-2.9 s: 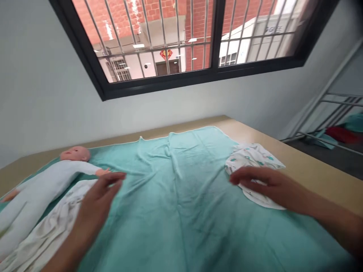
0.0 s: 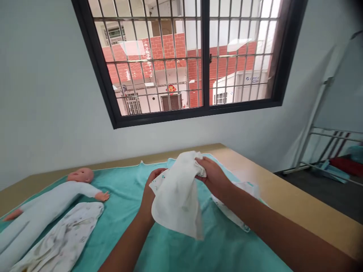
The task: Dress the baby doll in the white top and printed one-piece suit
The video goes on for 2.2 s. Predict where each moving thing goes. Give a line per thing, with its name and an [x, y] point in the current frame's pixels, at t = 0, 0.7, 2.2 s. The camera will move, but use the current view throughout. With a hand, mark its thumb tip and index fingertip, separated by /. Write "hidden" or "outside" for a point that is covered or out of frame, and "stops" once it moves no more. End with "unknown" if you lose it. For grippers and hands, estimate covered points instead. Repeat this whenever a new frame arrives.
white baby top with small prints: [179, 193] [160, 221] [182, 200]
right hand: [196, 159]/[195, 161] [180, 225]/[165, 208] [209, 168]/[207, 173]

